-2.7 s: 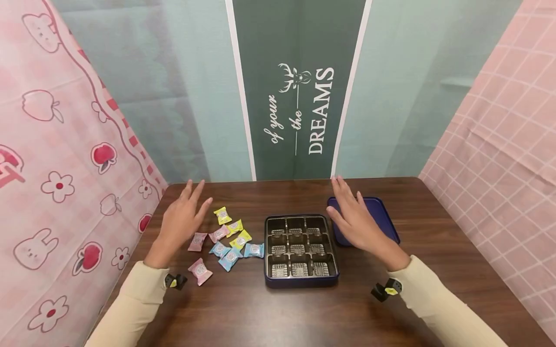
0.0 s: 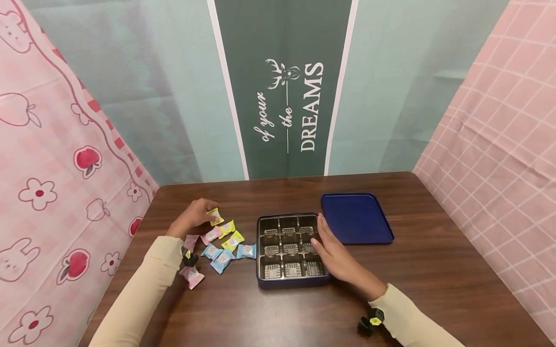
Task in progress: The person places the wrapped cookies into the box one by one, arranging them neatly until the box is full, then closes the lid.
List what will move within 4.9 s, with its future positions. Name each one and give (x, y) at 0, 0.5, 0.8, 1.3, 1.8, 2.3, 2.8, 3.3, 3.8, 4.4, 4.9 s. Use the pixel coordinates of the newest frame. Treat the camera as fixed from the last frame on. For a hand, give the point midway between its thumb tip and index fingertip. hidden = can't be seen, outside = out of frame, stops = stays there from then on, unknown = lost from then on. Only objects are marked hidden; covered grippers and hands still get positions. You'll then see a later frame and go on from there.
yellow wrapped cookie: (215, 217) (214, 216) (213, 216) (212, 217) (210, 218) (212, 213) (222, 211) (234, 214) (242, 218) (252, 221) (258, 222)
left hand: (221, 213) (219, 214) (216, 212) (214, 214) (210, 214) (210, 212) (219, 210) (232, 212) (241, 216) (251, 219) (257, 220)

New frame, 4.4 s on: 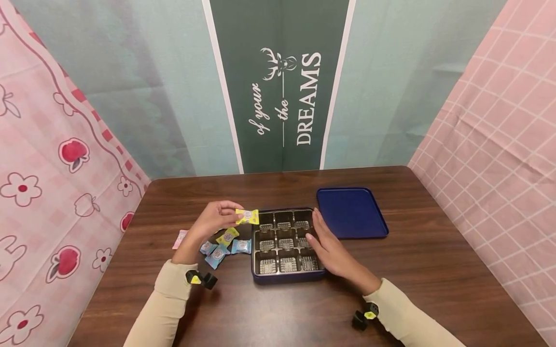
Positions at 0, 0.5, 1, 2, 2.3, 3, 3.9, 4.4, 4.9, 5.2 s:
yellow wrapped cookie: (248, 217) (253, 218) (256, 218) (260, 218) (261, 218) (263, 218) (263, 224) stops
left hand: (246, 215) (252, 216) (254, 216) (259, 215) (261, 215) (263, 214) (258, 213) (242, 219) (239, 228) (242, 233)

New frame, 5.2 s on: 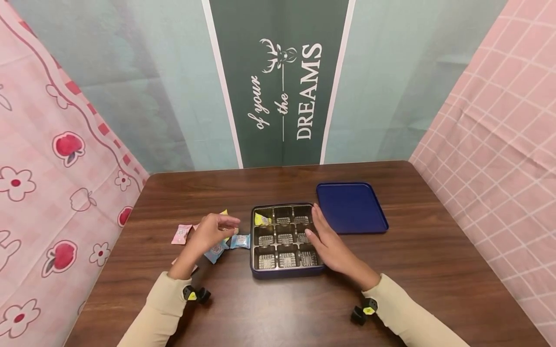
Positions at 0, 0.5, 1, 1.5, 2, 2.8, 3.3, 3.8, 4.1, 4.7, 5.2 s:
blue wrapped cookie: (241, 241) (241, 241) (241, 241) (242, 239) (241, 237) (241, 238) (241, 238) (241, 233) (241, 233) (239, 231) (236, 227)
left hand: (241, 229) (243, 236) (244, 240) (244, 240) (244, 240) (245, 239) (246, 239) (245, 235) (243, 233) (239, 231) (233, 226)

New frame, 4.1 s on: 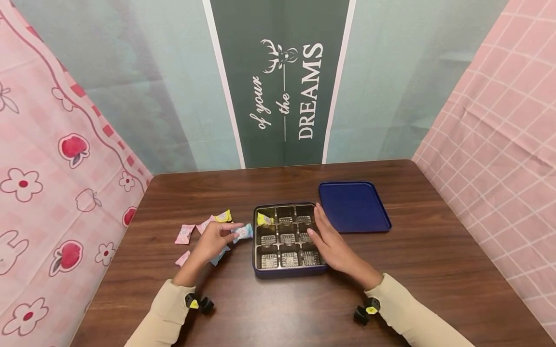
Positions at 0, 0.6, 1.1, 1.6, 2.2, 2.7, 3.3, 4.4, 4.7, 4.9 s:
blue wrapped cookie: (243, 232) (242, 230) (239, 226) (245, 226) (252, 228) (258, 230) (262, 230) (266, 233) (266, 235) (266, 238)
left hand: (245, 233) (241, 230) (236, 225) (240, 225) (248, 226) (254, 227) (259, 227) (263, 230) stops

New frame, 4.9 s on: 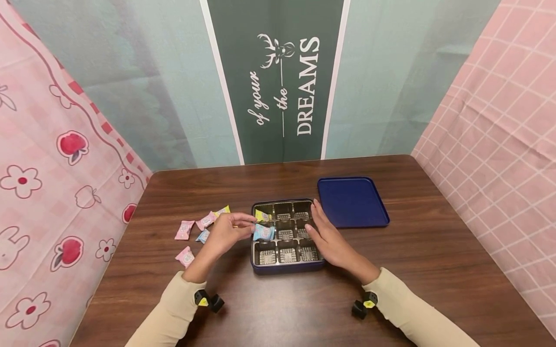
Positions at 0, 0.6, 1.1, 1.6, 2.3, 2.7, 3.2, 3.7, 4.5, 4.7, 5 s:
left hand: (260, 227) (258, 226) (249, 225) (237, 229) (223, 236) (219, 237) (221, 241) (222, 246) stops

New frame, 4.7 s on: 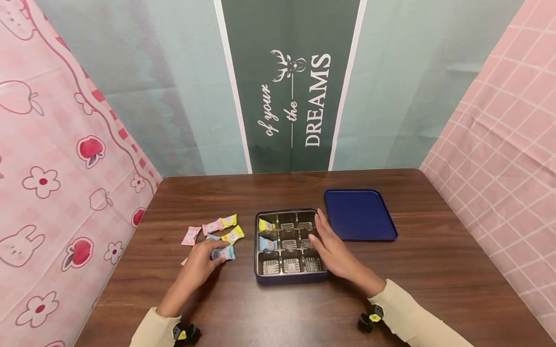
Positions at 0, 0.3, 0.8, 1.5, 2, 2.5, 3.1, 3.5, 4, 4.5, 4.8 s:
blue wrapped cookie: (224, 254) (223, 253) (224, 251) (225, 247) (226, 244) (229, 239) (232, 238) (239, 237) (248, 235) (256, 234) (261, 234)
left hand: (229, 254) (230, 254) (229, 253) (228, 250) (230, 247) (231, 241) (232, 238) (236, 237) (247, 235) (253, 234) (258, 233)

